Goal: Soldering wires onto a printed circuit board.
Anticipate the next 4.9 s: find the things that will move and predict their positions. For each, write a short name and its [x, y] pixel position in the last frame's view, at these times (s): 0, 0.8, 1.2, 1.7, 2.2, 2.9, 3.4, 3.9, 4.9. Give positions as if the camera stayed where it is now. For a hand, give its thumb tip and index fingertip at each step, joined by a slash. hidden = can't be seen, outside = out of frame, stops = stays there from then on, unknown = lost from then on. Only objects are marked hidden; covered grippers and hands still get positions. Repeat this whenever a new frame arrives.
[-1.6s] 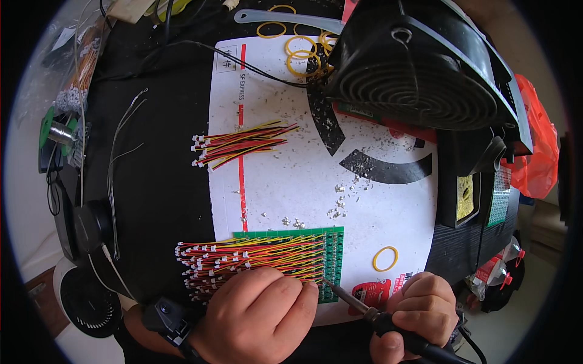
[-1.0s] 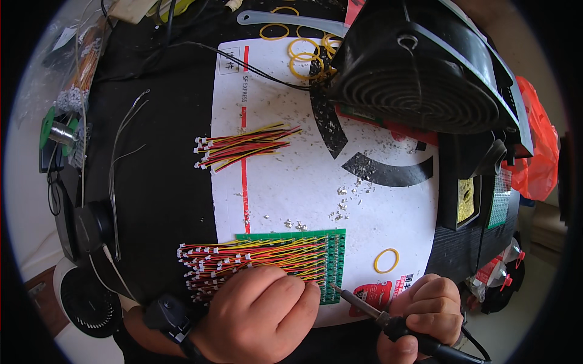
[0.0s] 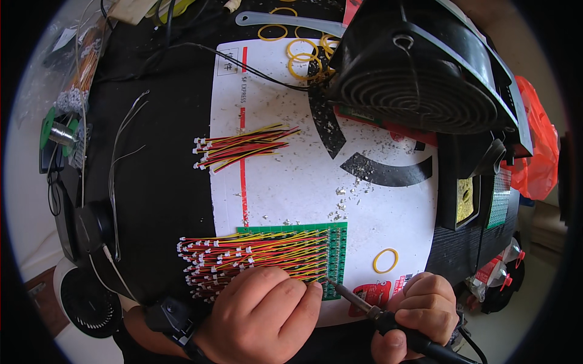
red, yellow and black wire with white connector: hidden hidden hidden hidden hidden [192, 242] [299, 309] [323, 305] [309, 284]
left hand: [304, 296]/[315, 288] [301, 299]/[313, 287] [300, 297]/[313, 285] [302, 297]/[310, 284] [226, 239]/[229, 229] [196, 233]/[203, 220] [285, 293]/[294, 296] [308, 307]/[314, 298] [297, 302]/[311, 290]
right hand: [380, 333]/[402, 313] [385, 333]/[403, 315] [381, 334]/[402, 315] [391, 337]/[409, 318] [401, 338]/[417, 315] [391, 335]/[410, 314] [388, 335]/[410, 313] [391, 338]/[411, 315] [378, 340]/[402, 320]

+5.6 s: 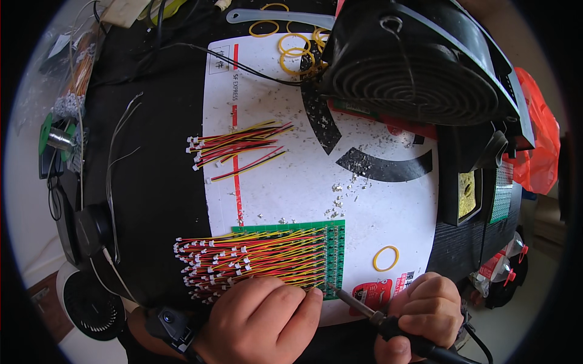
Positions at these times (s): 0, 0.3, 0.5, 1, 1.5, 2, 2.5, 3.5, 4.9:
soldering iron with black handle: [392, 328] [389, 327] [385, 325] [393, 330] [394, 330] [394, 330] [393, 330] [515, 222] [501, 254]
green circuit board with rows of wires: [291, 257] [291, 257] [291, 257] [291, 257] [291, 257] [291, 257] [291, 257] [291, 258] [297, 241]
red, yellow and black wire with white connector: [247, 167] [247, 167] [247, 167] [247, 167] [247, 167] [247, 167] [247, 167] [247, 167] [239, 253]
left hand: [303, 302]/[308, 295] [305, 300]/[311, 294] [303, 299]/[306, 293] [306, 300]/[308, 294] [313, 300]/[315, 292] [307, 297]/[309, 290] [305, 299]/[308, 290] [290, 313]/[310, 266] [231, 258]/[233, 254]

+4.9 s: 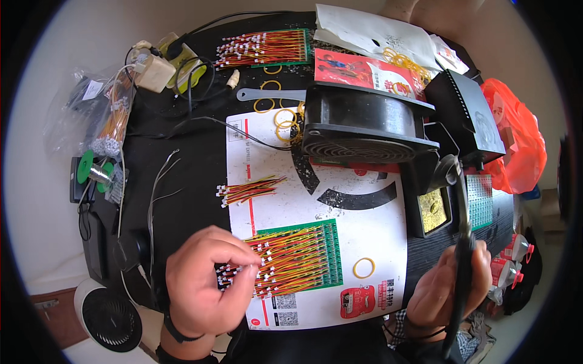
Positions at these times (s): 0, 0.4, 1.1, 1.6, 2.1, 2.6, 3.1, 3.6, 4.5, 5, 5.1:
soldering iron with black handle: [465, 255] [412, 303] [399, 305] [384, 305] [383, 303] [382, 304] [387, 304] [385, 309] stops
red, yellow and black wire with white connector: [255, 261] [297, 326] [323, 300] [317, 283] hidden hidden hidden hidden hidden hidden hidden
left hand: [250, 264]/[252, 258] [295, 309]/[307, 307] [313, 299]/[327, 292] [310, 293]/[319, 284] [315, 291]/[321, 281] [313, 294]/[321, 282] [317, 290]/[322, 280] [315, 291]/[318, 284] [310, 290]/[314, 284] [314, 290]/[320, 283] [313, 291]/[318, 285]
right hand: [443, 269]/[480, 246] [418, 322]/[427, 288] [402, 311]/[412, 293] [379, 315]/[396, 296] [379, 310]/[395, 295] [376, 312]/[393, 294] [388, 311]/[401, 296] [379, 316]/[397, 302] stops

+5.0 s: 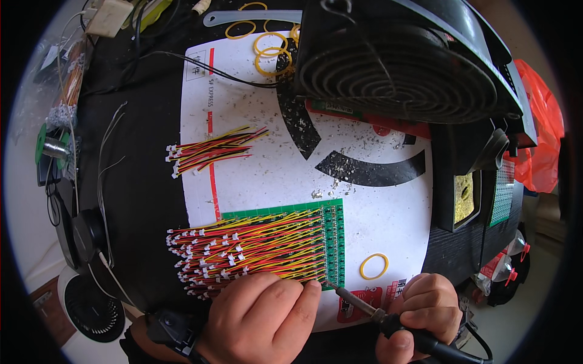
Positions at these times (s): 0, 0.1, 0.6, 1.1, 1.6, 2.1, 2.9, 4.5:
soldering iron with black handle: [394, 327] [394, 329] [402, 331] [415, 331] [409, 325] [411, 327] [407, 330] [396, 332]
red, yellow and black wire with white connector: hidden hidden hidden hidden [170, 219] [288, 349] [324, 302] [309, 283]
left hand: [301, 295]/[309, 288] [299, 298]/[307, 291] [302, 298]/[307, 289] [172, 186]/[164, 173] [156, 234]/[150, 236] [280, 317]/[293, 321] [296, 308]/[319, 301] [293, 301]/[311, 289]
right hand: [385, 336]/[407, 317] [384, 339]/[407, 320] [406, 343]/[424, 319] [423, 332]/[429, 318] [404, 327]/[420, 307] [403, 330]/[419, 309] [407, 340]/[423, 313] [387, 339]/[407, 321]

